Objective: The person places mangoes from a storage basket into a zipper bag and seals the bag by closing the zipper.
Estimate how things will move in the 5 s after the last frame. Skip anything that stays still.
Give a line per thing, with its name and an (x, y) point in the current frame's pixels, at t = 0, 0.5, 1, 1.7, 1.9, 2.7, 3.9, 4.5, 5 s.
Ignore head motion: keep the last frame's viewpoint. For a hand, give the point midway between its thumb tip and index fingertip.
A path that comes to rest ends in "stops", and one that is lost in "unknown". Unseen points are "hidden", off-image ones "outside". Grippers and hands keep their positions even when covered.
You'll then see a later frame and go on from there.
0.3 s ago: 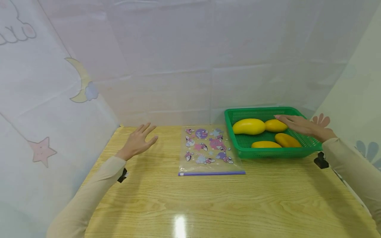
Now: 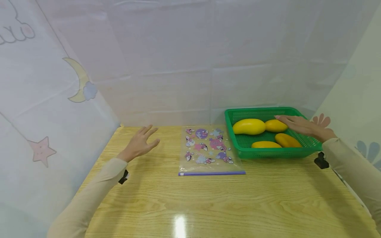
left hand: (161, 135) (165, 138) (170, 142) unknown

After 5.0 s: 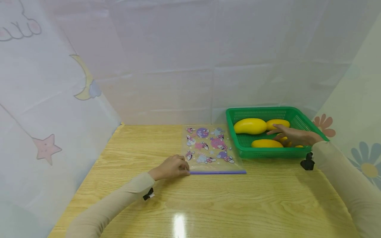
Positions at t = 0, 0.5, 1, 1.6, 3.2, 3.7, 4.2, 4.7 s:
yellow oval mango: (267, 145) (265, 144) (265, 144) (263, 144) (262, 142) (263, 140) (266, 136) (268, 132)
left hand: (193, 174) (193, 172) (194, 169) (196, 170) (196, 160) stops
right hand: (277, 131) (275, 135) (277, 141) (275, 139) (274, 136) (276, 136) unknown

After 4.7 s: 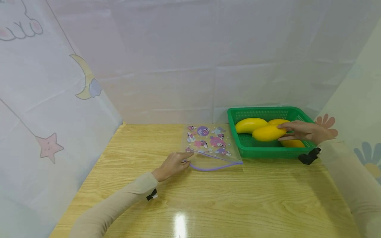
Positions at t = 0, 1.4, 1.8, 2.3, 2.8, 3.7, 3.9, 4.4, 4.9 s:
yellow oval mango: (269, 133) (269, 130) (268, 129) (267, 129) (265, 130) (262, 131) (260, 132) (257, 134) (254, 139)
right hand: (286, 126) (282, 125) (282, 124) (281, 124) (280, 125) (277, 127) (276, 128) (273, 130) (269, 135)

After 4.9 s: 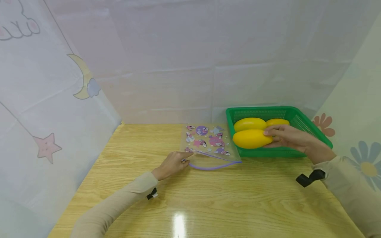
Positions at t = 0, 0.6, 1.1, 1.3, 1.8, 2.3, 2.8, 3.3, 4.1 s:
yellow oval mango: (252, 139) (248, 142) (243, 147) (241, 149) (235, 152) (230, 156) (223, 160) (217, 164) (212, 163)
right hand: (267, 135) (263, 139) (259, 144) (256, 145) (249, 149) (243, 153) (237, 157) (231, 161) (223, 161)

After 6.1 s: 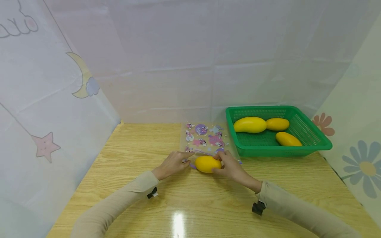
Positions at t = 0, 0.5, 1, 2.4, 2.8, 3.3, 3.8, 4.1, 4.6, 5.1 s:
right hand: (217, 166) (217, 163) (216, 160) (216, 160) (217, 158) (218, 156) (221, 149) (224, 144) (226, 138) (230, 131)

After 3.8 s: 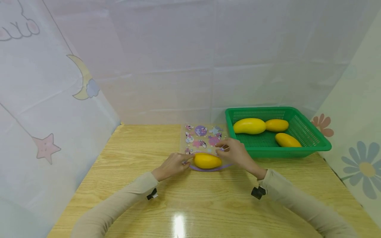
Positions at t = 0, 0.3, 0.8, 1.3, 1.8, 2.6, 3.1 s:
right hand: (220, 150) (223, 145) (225, 139) (229, 132) (236, 126) (246, 119) unknown

